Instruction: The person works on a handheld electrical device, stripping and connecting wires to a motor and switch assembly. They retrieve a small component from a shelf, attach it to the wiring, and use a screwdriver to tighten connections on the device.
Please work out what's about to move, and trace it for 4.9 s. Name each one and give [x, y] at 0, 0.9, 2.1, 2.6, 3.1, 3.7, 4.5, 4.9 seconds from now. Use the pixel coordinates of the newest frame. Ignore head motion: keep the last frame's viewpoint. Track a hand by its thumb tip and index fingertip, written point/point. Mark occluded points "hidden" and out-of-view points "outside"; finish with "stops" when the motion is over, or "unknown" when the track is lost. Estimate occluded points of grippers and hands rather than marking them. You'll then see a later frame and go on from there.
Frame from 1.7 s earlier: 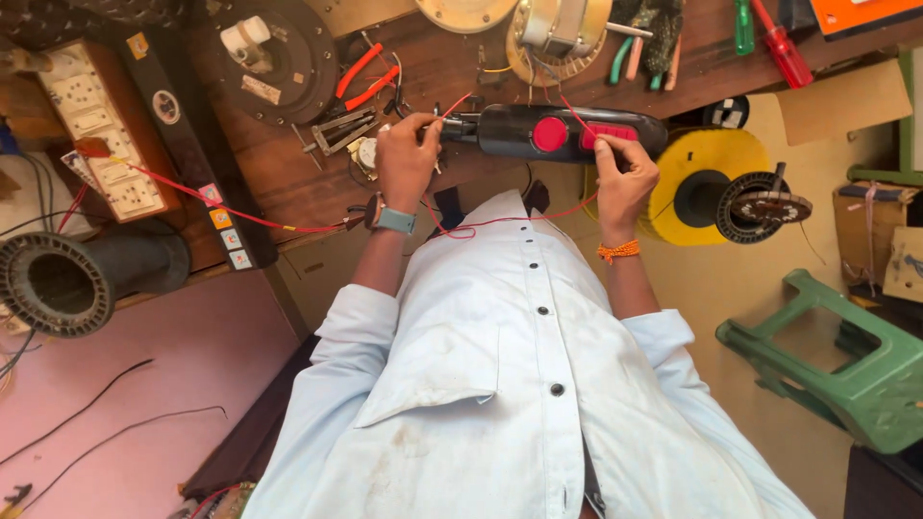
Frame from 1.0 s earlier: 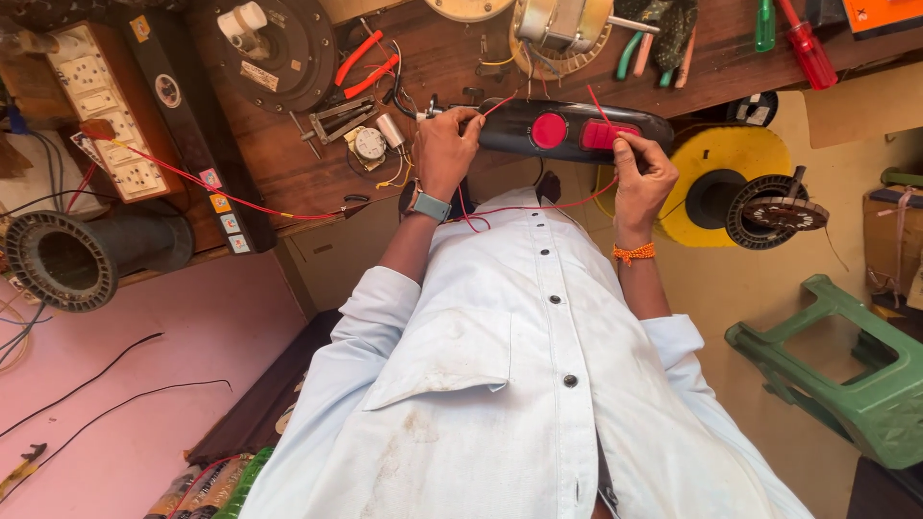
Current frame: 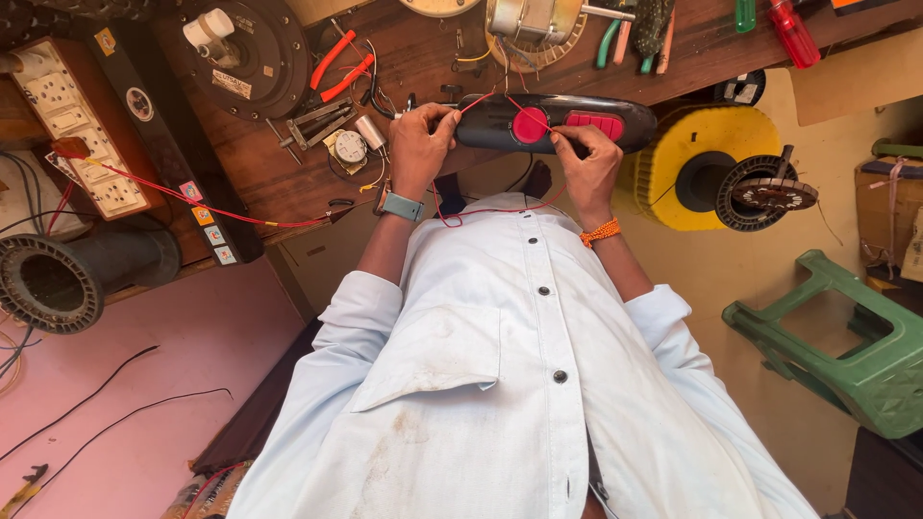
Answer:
red test lead: [539, 123] [543, 123] [545, 123] [562, 128] [570, 118] [567, 122] [555, 121] [554, 119]
right hand: [555, 136]/[558, 129] [560, 138]/[561, 133] [562, 138]/[563, 134] [574, 145]/[577, 140] [582, 135]/[583, 131] [580, 138]/[582, 136] [568, 136]/[571, 133] [568, 135]/[570, 132]

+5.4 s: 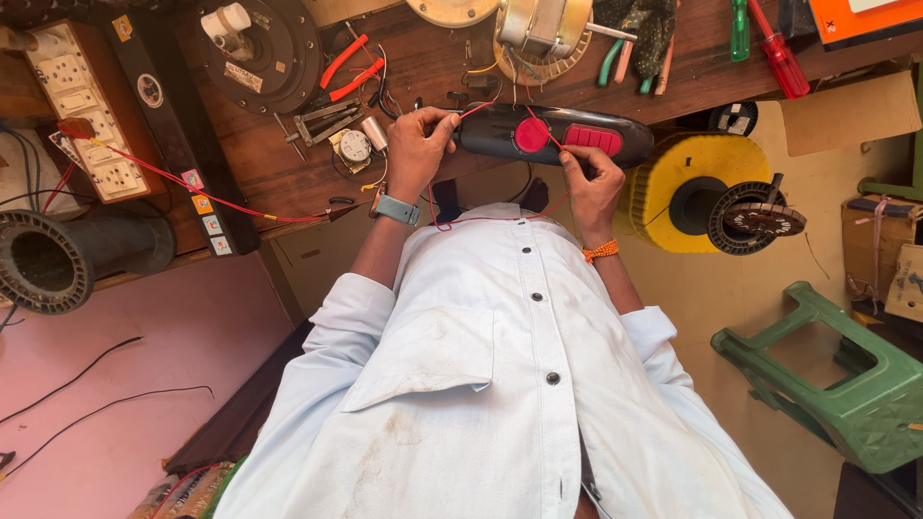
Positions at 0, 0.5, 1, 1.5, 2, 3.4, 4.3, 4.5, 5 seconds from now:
right hand: [565, 155]/[565, 150] [556, 151]/[558, 146] [552, 150]/[555, 146] [552, 151]/[555, 146] [574, 150]/[576, 146] [574, 142]/[578, 139] stops

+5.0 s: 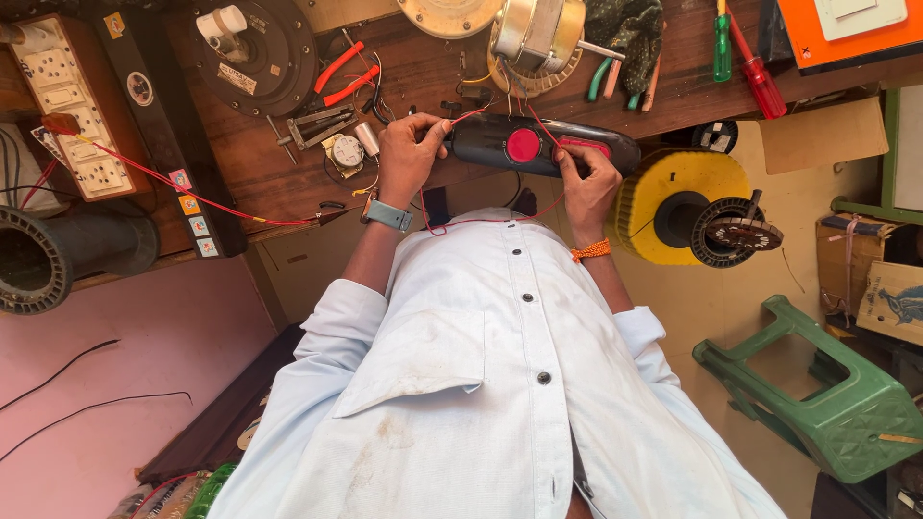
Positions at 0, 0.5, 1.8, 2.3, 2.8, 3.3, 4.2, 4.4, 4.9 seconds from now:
red test lead: [460, 118] [460, 118] [460, 117] [460, 117] [458, 115] [438, 144] [658, 257] [637, 254] [644, 281]
red test lead: [549, 137] [549, 136] [580, 126] [552, 109] [568, 103] [543, 126] [672, 240] [649, 254] [655, 286]
left hand: [446, 122]/[448, 128] [447, 122]/[449, 127] [446, 120]/[449, 126] [446, 121]/[449, 127] [444, 120]/[451, 124] [475, 176]/[482, 166] [121, 79]/[64, 65] [117, 85]/[86, 78] [115, 113]/[101, 103]
right hand: [561, 151]/[564, 147] [561, 150]/[564, 146] [578, 144]/[581, 134] [554, 123]/[559, 112] [577, 121]/[573, 119] [533, 159]/[531, 162] [660, 249]/[661, 254] [633, 273]/[631, 274] [639, 295]/[637, 296]

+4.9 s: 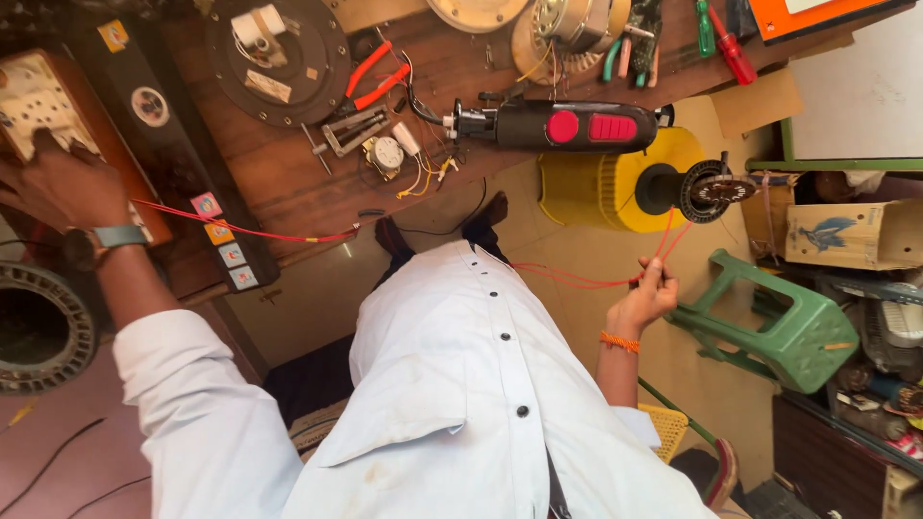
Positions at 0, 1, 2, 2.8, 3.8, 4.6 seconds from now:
small dark grey box capacitor: hidden hidden hidden [525, 149] [556, 175] [668, 86]
left hand: [73, 153]/[53, 142] [481, 86]/[490, 55] [494, 86]/[493, 88] [492, 97]/[498, 108] [539, 60]/[538, 72] [495, 86]/[494, 101]
right hand: [657, 262]/[655, 263] [598, 272]/[594, 269] [585, 249]/[579, 243] [537, 107]/[525, 109] [554, 155]/[540, 160] [659, 61]/[653, 65]

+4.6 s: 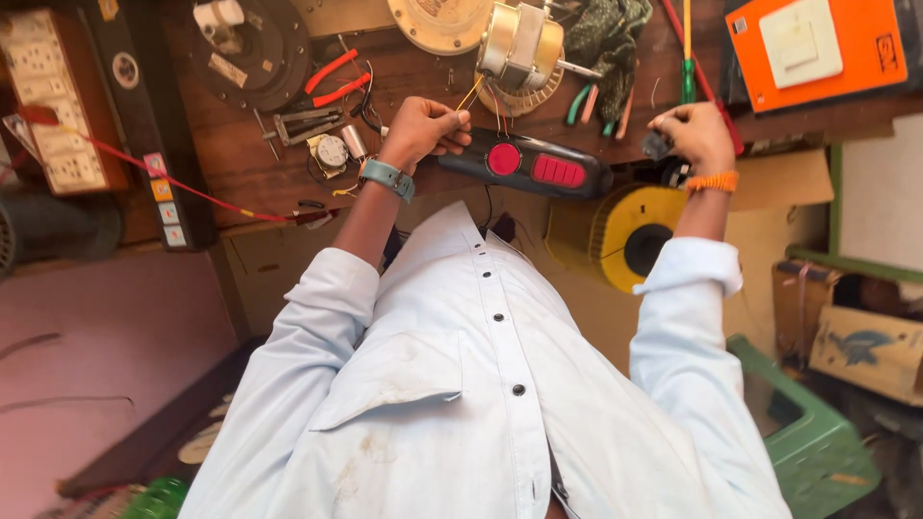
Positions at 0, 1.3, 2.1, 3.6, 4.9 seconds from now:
black fan stand housing with red knob and buttons: [519, 163] [519, 163] [519, 163] [519, 163] [536, 175]
small dark grey box capacitor: [656, 144] [670, 27] stops
left hand: [465, 112]/[464, 127] [378, 178]/[404, 191] [364, 183]/[385, 190] [370, 148]/[380, 155] [392, 98]/[403, 92]
right hand: [654, 117]/[649, 121] [601, 69]/[588, 97] [596, 72]/[586, 77] [563, 149]/[569, 133] [535, 197]/[539, 139]

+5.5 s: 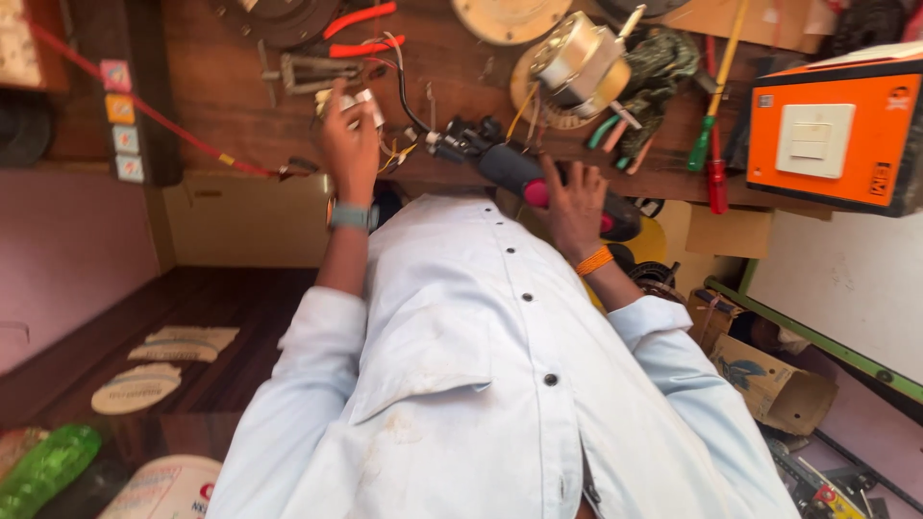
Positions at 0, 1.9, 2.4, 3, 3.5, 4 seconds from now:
black fan stand housing with red knob and buttons: [551, 190] [602, 263] [629, 248] [627, 252] [620, 238] [619, 234]
metal fan motor: [583, 65] hidden [563, 94] [539, 76] stops
right hand: [534, 207]/[548, 155] [587, 281]/[572, 217] [592, 261]/[623, 192] [620, 271]/[593, 206] [610, 258]/[601, 188] [613, 249]/[586, 191]

